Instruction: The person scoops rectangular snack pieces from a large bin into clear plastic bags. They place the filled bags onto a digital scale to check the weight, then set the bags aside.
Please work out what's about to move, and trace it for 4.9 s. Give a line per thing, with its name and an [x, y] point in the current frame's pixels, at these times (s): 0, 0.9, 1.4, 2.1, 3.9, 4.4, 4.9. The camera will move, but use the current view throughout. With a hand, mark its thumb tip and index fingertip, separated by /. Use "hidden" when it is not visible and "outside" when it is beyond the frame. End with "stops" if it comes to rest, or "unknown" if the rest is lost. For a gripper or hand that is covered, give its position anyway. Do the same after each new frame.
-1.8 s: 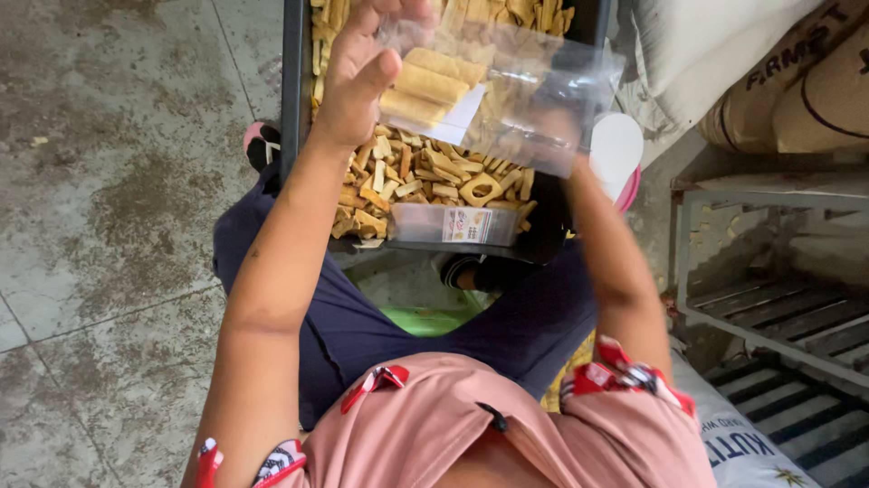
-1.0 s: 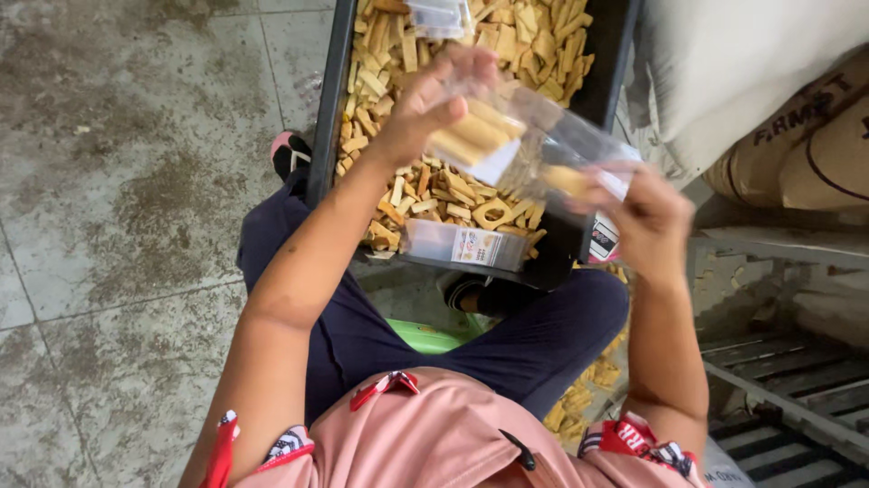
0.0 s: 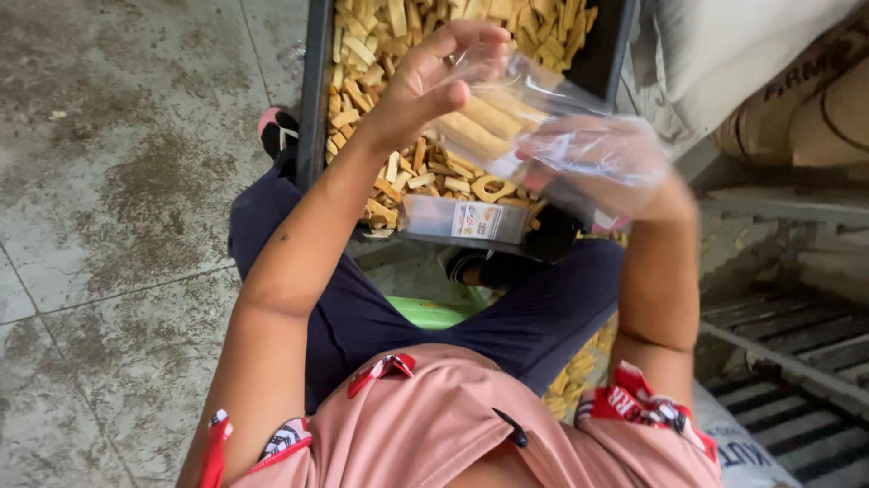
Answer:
clear plastic bag of snacks: [540, 133] [517, 64] [516, 67] [512, 68] [508, 60] [512, 62] [507, 53]
handful of snack sticks: hidden hidden hidden hidden [511, 115] [537, 122] [575, 132]
left hand: [465, 99]/[498, 43] [402, 24]/[412, 20] [408, 32]/outside [410, 30]/outside [387, 19]/outside [406, 16]/[417, 5] [392, 24]/outside
right hand: [545, 170]/[526, 146] [472, 135]/[476, 125] [459, 144]/[465, 141] [467, 133]/[470, 125] [492, 125]/[497, 117] [444, 149]/[456, 131] [433, 100]/[438, 77]

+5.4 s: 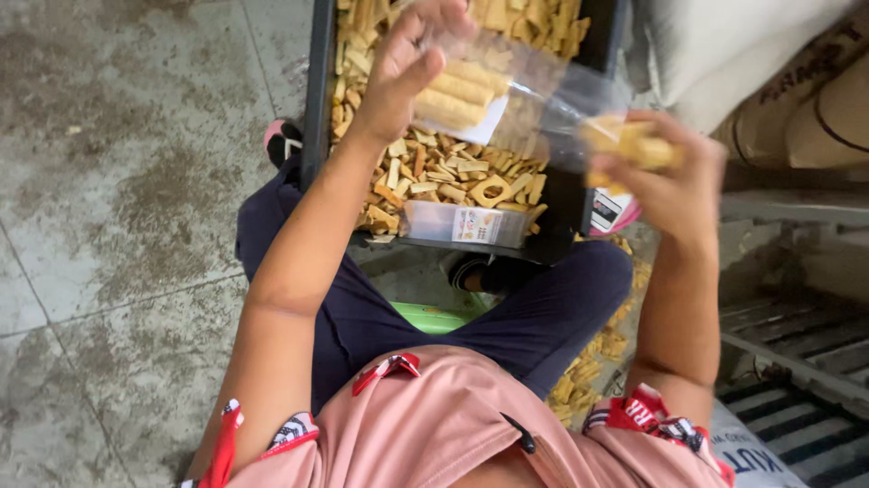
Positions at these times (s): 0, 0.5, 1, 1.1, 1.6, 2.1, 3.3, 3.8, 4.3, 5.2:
clear plastic bag of snacks: [516, 106] [557, 173] [551, 180] [547, 177] [545, 180] [548, 189] [547, 175] [589, 192] [601, 194] [632, 241]
handful of snack sticks: [630, 146] [575, 210] [556, 208] [555, 206] [561, 204] [551, 210] [551, 204] [591, 199] [585, 200] [601, 245]
left hand: [442, 63]/[456, 24] [492, 139]/[522, 73] [481, 149]/[509, 85] [478, 147]/[508, 84] [474, 147]/[508, 82] [476, 143]/[514, 95] [457, 168]/[484, 80] [483, 202]/[513, 100] [483, 231]/[510, 83] [512, 277]/[541, 119]
right hand: [602, 162]/[621, 118] [549, 223]/[569, 166] [555, 230]/[565, 203] [557, 233]/[564, 206] [569, 218]/[580, 191] [538, 227]/[541, 198] [556, 207]/[569, 195] [625, 154]/[633, 146] [593, 171]/[596, 144] [630, 206]/[627, 179]

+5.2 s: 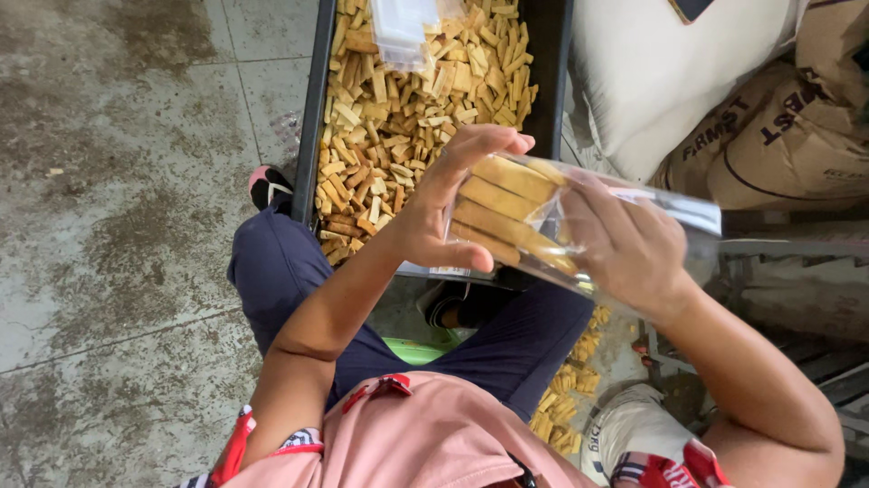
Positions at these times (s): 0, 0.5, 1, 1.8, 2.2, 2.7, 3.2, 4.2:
clear plastic bag of snacks: [577, 228] [571, 222] [569, 215] [525, 204] [518, 205] [502, 184] [513, 207] [516, 210]
handful of snack sticks: [557, 241] [552, 240] [540, 241] [517, 194] [503, 193] [515, 200] [488, 197] [477, 209]
left hand: [486, 268]/[497, 138] [485, 248]/[497, 129] [488, 228]/[496, 125] [463, 186]/[482, 116] [460, 188]/[477, 118] [440, 171]/[454, 100] [448, 186]/[473, 121] [456, 186]/[477, 124]
right hand: [576, 208]/[570, 184] [561, 185]/[558, 167] [511, 213]/[534, 159] [525, 208]/[522, 190] [504, 214]/[491, 175] [526, 214]/[534, 200] [513, 222]/[495, 205] [485, 241]/[490, 201]

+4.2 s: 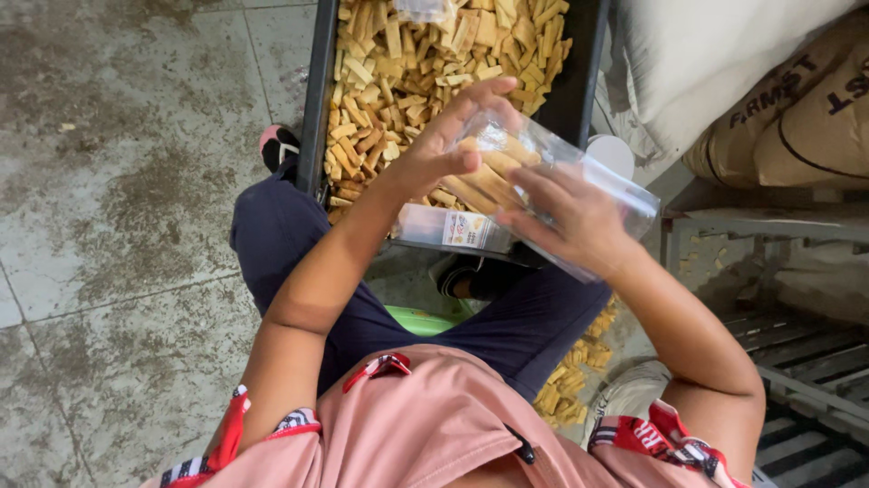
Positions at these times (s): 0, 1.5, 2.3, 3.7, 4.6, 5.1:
clear plastic bag of snacks: [546, 187] [488, 61] [479, 70] [499, 162] [518, 151] [515, 150]
few snack sticks: hidden hidden hidden [498, 196] [511, 170] [508, 173]
left hand: [481, 158]/[509, 86] [391, 54]/outside [397, 64]/outside [431, 136]/[475, 54] [434, 147]/[462, 57] [440, 143]/[475, 53]
right hand: [509, 218]/[517, 175] [470, 145]/[464, 144] [464, 134]/[463, 133] [492, 209]/[487, 183] [536, 136]/[533, 110] [513, 130]/[515, 119]

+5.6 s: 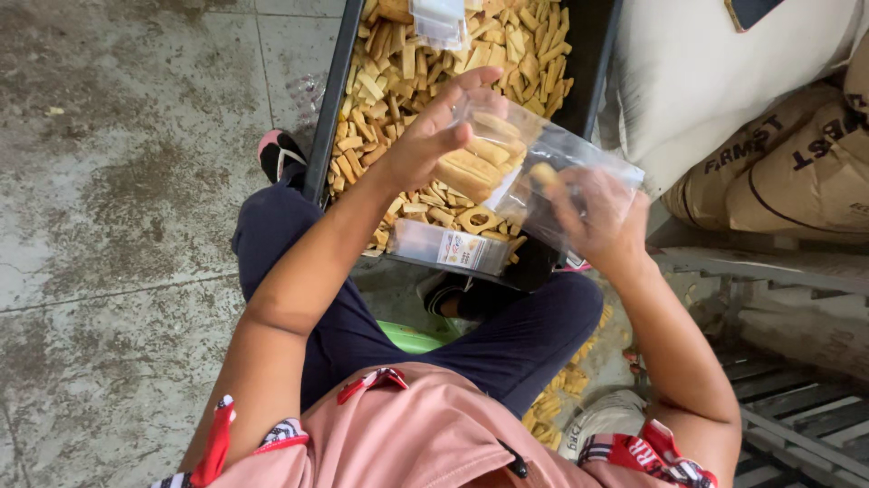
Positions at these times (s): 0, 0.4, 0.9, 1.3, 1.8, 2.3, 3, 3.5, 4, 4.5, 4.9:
clear plastic bag of snacks: [536, 169] [534, 177] [518, 149] [491, 106] [495, 103] [497, 104] [526, 175] [519, 178] [526, 172] [525, 161] [509, 125]
few snack sticks: [546, 176] [512, 154] hidden hidden hidden hidden hidden hidden hidden hidden hidden
few snack sticks: hidden hidden hidden hidden hidden hidden [529, 201] [507, 183] [511, 188] hidden hidden
left hand: [462, 127]/[494, 75] [467, 135]/[505, 80] [441, 115]/[469, 59] [390, 87]/[408, 30] [397, 82]/[411, 33] [407, 76]/[421, 19] [461, 156]/[500, 84] [453, 157]/[496, 91] [448, 158]/[484, 84] [451, 149]/[489, 90] [392, 103]/[424, 48]
right hand: [547, 189]/[563, 175] [532, 187]/[519, 158] [520, 158]/[488, 131] [493, 152]/[489, 145] [485, 161]/[485, 156] [508, 173]/[501, 170] [531, 186]/[524, 178] [497, 201]/[497, 167] [524, 181]/[522, 160] [496, 164]/[469, 127] [551, 147]/[544, 141]

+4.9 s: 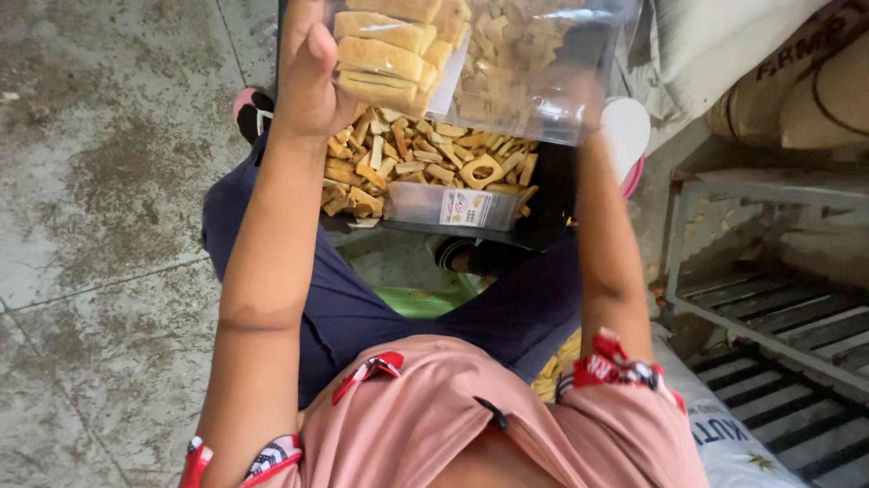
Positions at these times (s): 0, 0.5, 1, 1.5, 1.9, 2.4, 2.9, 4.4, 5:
left hand: [309, 55]/outside [339, 59]/outside [336, 53]/outside [339, 44]/[354, 45] [335, 47]/[360, 20] [337, 40]/[367, 8] [342, 48]/outside [349, 44]/outside [348, 44]/outside
right hand: [550, 71]/[542, 64] [494, 84]/[494, 79] [479, 159]/[477, 121] [464, 143]/[455, 137] [525, 99]/[513, 82] [472, 148]/[462, 124] [454, 128]/[462, 119] [463, 107]/[463, 76] [460, 124]/[466, 103]

